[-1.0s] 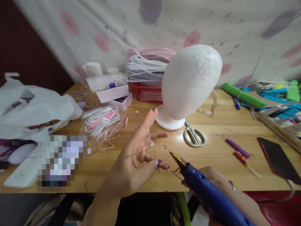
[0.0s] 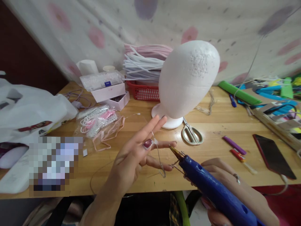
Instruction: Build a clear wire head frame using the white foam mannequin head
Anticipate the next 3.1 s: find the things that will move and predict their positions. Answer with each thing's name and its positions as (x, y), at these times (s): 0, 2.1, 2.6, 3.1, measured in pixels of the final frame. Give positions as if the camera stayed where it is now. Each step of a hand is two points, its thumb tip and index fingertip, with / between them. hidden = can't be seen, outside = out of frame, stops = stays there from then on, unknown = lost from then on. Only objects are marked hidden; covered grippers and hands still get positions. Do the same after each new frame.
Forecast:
blue hot glue gun: (213, 190) (197, 178) (198, 180) (194, 181)
left hand: (151, 139)/(160, 117) (148, 133)/(162, 115) (145, 133)/(161, 115) (142, 134)/(157, 114)
right hand: (200, 202)/(196, 189) (184, 192)/(188, 179) (186, 196)/(189, 179) (182, 195)/(185, 176)

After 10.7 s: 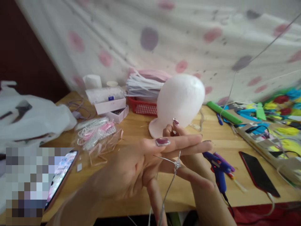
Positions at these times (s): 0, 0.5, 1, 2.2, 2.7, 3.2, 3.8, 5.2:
thin clear wire frame: (177, 165) hidden (198, 140) (196, 139) (191, 140) (194, 139) (185, 122) (164, 95)

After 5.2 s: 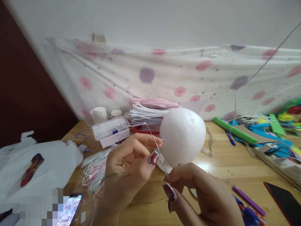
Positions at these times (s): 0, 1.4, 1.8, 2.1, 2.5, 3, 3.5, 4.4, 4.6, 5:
thin clear wire frame: (162, 161) (170, 166) (173, 167) (172, 166) (173, 165) (178, 167) (179, 166) (177, 163) stops
left hand: (155, 151)/(153, 169) (160, 159)/(159, 185) (162, 161)/(162, 188) (164, 163)/(163, 189) (175, 176)/(166, 188) (168, 171)/(160, 207) (178, 177)/(166, 191) (183, 172)/(169, 174) (177, 172)/(167, 175) (175, 172)/(166, 177)
right hand: (168, 184)/(167, 185) (175, 183)/(188, 203) (177, 184)/(191, 203) unknown

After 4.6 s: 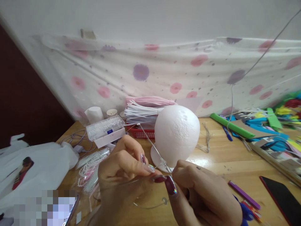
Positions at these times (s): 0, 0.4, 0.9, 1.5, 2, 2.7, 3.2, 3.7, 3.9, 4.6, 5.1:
thin clear wire frame: (163, 163) (163, 162) (164, 162) (164, 163) (172, 182) (174, 180) (149, 166) (158, 165) (158, 164) (145, 153) (149, 153)
left hand: (160, 174)/(151, 177) (161, 173)/(150, 179) (160, 173)/(151, 179) (159, 177)/(156, 181) unknown
right hand: (170, 178)/(178, 202) (169, 177)/(179, 202) (171, 177)/(175, 198) (173, 179)/(178, 202) (180, 162)/(167, 178) (213, 139)/(209, 155) (189, 160)/(189, 161) (173, 186)/(157, 190) (165, 179)/(170, 196) (216, 160)/(193, 178) (160, 166)/(168, 181)

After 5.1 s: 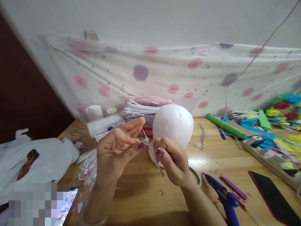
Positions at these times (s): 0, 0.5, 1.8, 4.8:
thin clear wire frame: (147, 141) (149, 141) (152, 142) (153, 149)
left hand: (144, 142)/(136, 145) (146, 144)/(138, 146) (149, 146)/(143, 149) (152, 154)/(142, 154)
right hand: (156, 151)/(163, 165) (209, 132)/(205, 141) (194, 127)/(193, 140) unknown

